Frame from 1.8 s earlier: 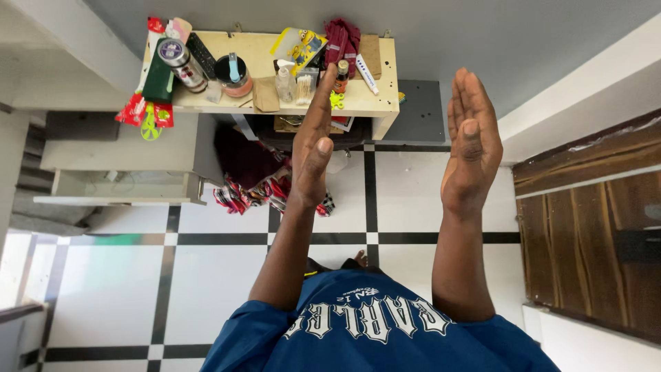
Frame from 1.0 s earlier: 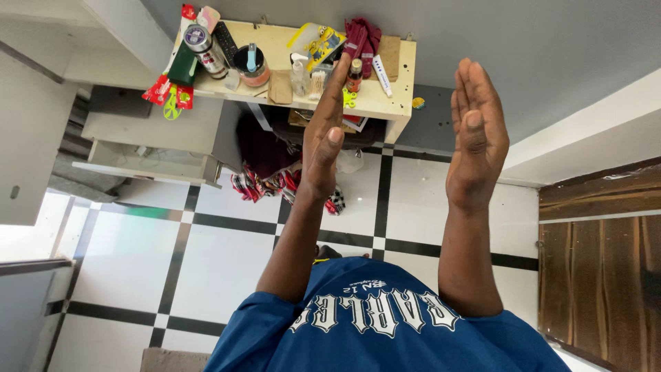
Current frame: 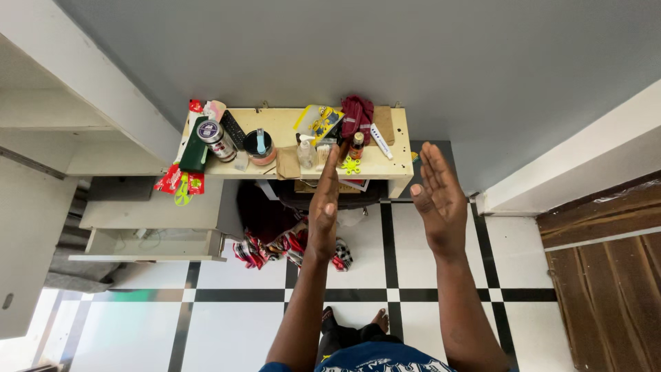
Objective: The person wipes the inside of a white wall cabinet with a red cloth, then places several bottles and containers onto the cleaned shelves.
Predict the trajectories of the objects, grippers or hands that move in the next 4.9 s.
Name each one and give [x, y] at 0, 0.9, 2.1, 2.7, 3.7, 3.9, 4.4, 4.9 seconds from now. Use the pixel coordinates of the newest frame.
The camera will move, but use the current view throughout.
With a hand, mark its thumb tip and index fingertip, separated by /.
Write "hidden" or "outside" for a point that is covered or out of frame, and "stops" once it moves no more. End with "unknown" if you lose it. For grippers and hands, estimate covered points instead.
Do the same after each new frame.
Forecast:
small brown syrup bottle with orange label: [356, 147] [356, 147] [354, 145] [363, 155] [332, 236] [323, 279] [258, 343] [89, 346]
left hand: [335, 208]/[331, 151] [358, 175]/[351, 147] [341, 178]/[336, 155] [320, 198]/[323, 157] [254, 315]/[273, 231] [250, 355]/[267, 269] outside/[192, 334] outside/[21, 346]
right hand: [414, 186]/[433, 148] [396, 165]/[406, 142] [348, 151]/[358, 136] [359, 165]/[369, 142] [326, 256]/[339, 216] [317, 300]/[329, 254] outside/[264, 312] [80, 371]/[91, 321]

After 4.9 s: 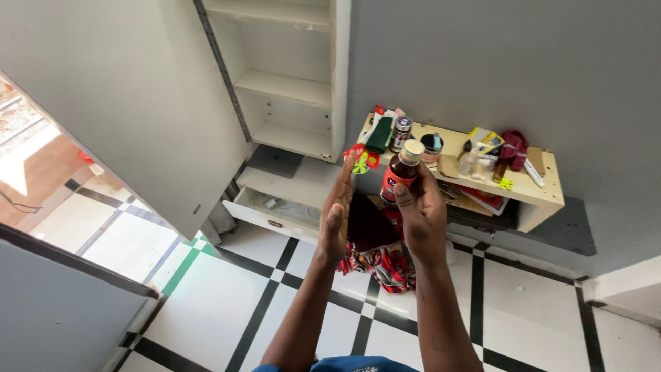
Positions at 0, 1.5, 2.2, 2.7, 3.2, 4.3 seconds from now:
small brown syrup bottle with orange label: [402, 172] [292, 86] [252, 60] [239, 49] [239, 23] outside
left hand: [338, 209]/[349, 157] [230, 102]/[254, 80] [203, 70]/[231, 57] [187, 53]/[218, 42] [182, 28]/[214, 13] outside
right hand: [397, 184]/[401, 159] [287, 94]/[300, 77] [248, 65]/[264, 54] [238, 57]/[255, 46] [237, 30]/[252, 17] outside

